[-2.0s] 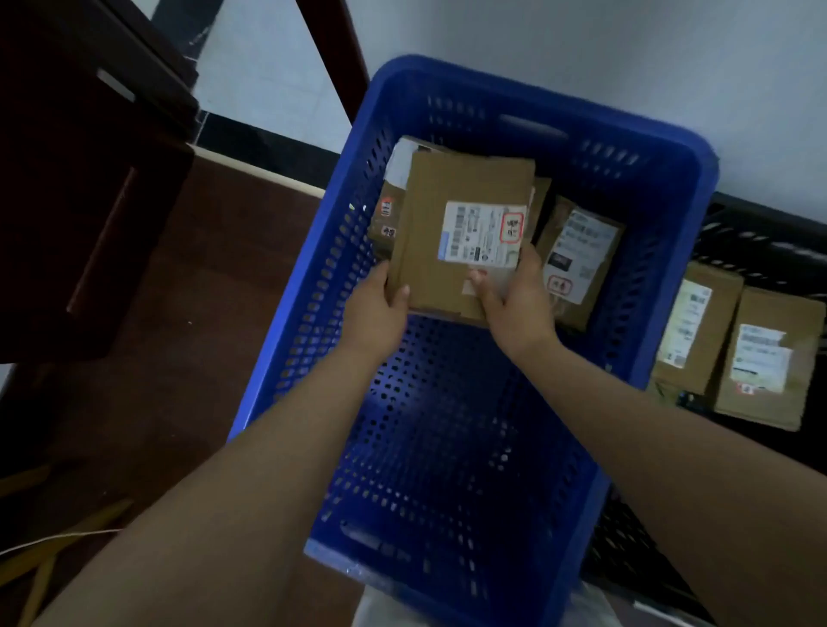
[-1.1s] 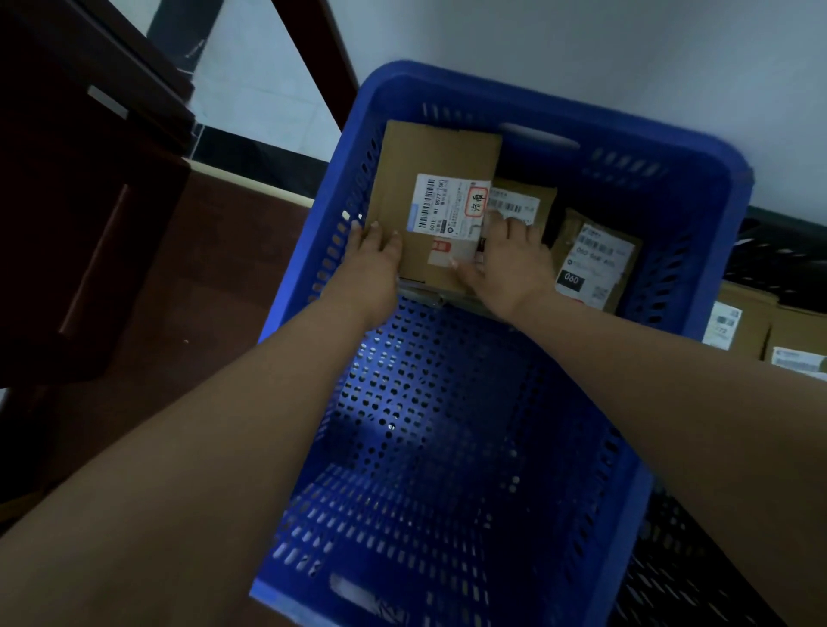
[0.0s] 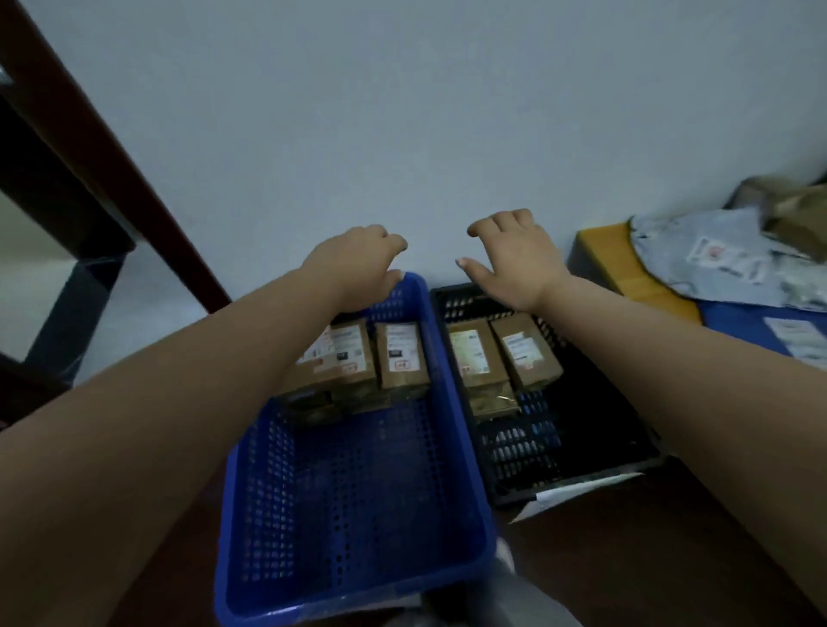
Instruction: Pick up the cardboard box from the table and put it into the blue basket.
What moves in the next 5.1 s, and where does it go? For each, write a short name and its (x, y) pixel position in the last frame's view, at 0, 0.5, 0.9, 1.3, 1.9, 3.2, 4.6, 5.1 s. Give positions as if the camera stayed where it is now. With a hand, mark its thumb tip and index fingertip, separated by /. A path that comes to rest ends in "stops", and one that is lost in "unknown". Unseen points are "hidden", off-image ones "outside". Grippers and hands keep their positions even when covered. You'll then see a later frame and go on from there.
left hand: (401, 265)/(401, 238) outside outside outside outside outside outside outside
right hand: (460, 254)/(473, 225) outside outside outside outside outside outside outside

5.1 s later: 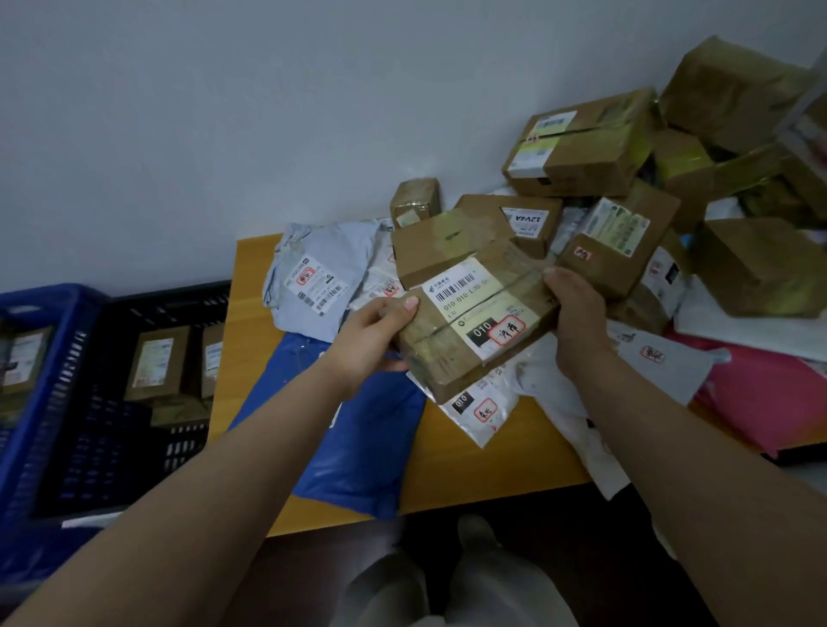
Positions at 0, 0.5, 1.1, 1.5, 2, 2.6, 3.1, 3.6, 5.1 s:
taped cardboard box with split yellowish label: (476, 317) (354, 294) outside outside outside outside outside outside (53, 342)
left hand: (412, 298)/(413, 311) (319, 318)/(313, 322) outside outside outside outside outside outside (35, 377)/(44, 371)
right hand: (541, 268)/(535, 270) (380, 280)/(381, 262) outside/(5, 427) outside outside outside outside/(27, 351) outside/(27, 351) (61, 378)/(65, 344)

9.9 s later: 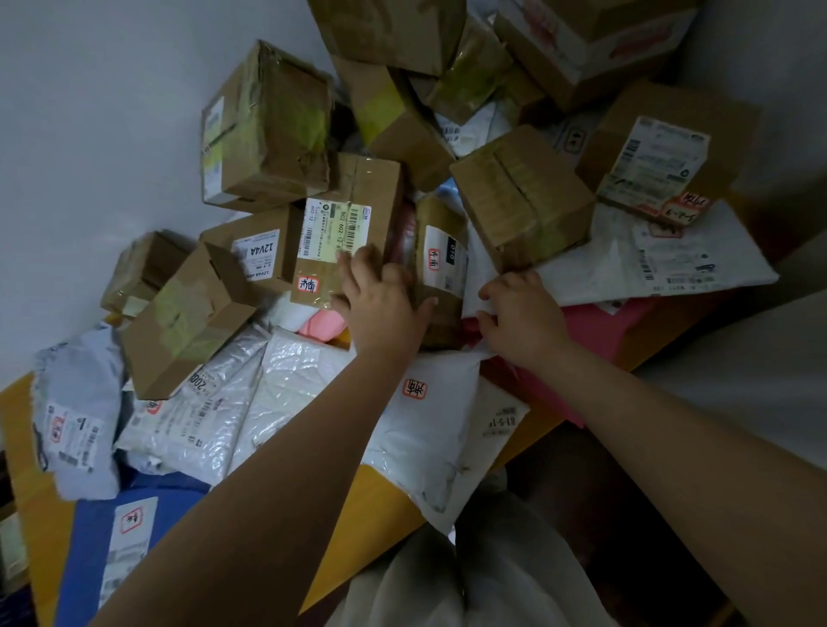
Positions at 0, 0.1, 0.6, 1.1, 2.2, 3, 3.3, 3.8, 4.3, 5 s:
flat cardboard box with white 010 label: (439, 268) (444, 266) (427, 259) (331, 284) outside outside outside outside outside outside
left hand: (430, 296)/(402, 281) (441, 296)/(410, 278) (405, 279)/(378, 260) (275, 319)/(258, 288) outside outside outside outside outside outside
right hand: (478, 306)/(482, 286) (479, 308)/(483, 287) (480, 310)/(485, 295) (358, 304)/(377, 258) outside outside outside outside outside outside

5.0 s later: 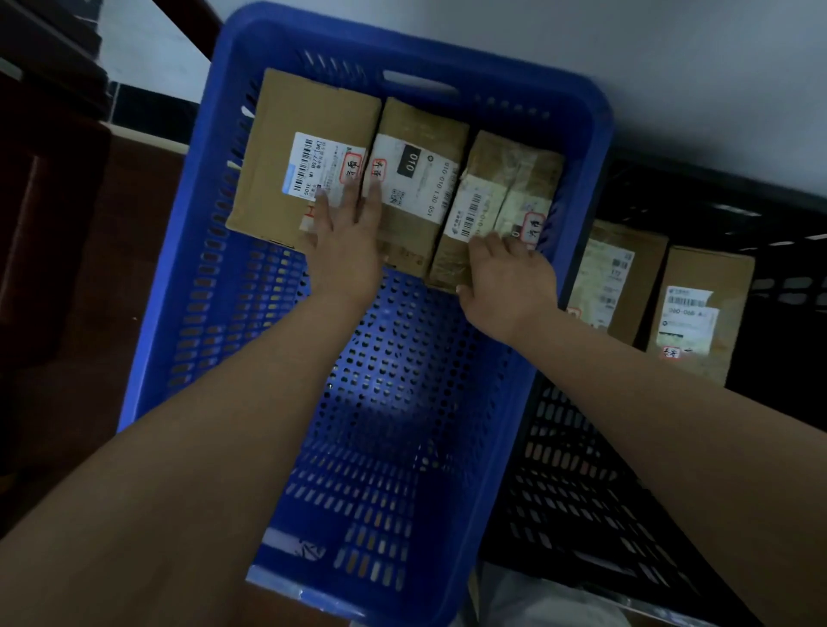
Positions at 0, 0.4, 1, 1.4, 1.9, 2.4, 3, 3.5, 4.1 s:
left hand: (381, 250)/(369, 181) (380, 265)/(383, 196) (401, 381)/(403, 306) outside/(523, 536) unknown
right hand: (459, 282)/(476, 232) (458, 301)/(473, 239) (508, 420)/(518, 361) outside/(710, 598) unknown

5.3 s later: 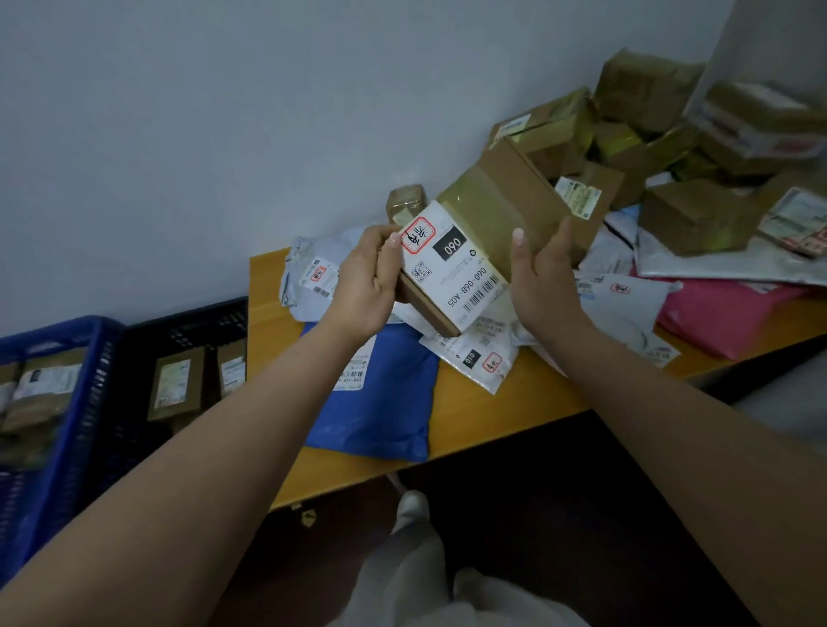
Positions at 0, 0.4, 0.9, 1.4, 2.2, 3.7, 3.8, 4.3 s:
long cardboard box with 060 label: (481, 237) (433, 305) (309, 357) (35, 487) outside outside outside outside
left hand: (393, 234)/(406, 236) (347, 282)/(359, 298) (225, 393)/(228, 397) outside outside outside outside outside
right hand: (513, 229)/(565, 214) (499, 264)/(511, 264) (292, 320)/(346, 283) (21, 410)/(78, 380) (33, 367)/(71, 370) outside outside outside

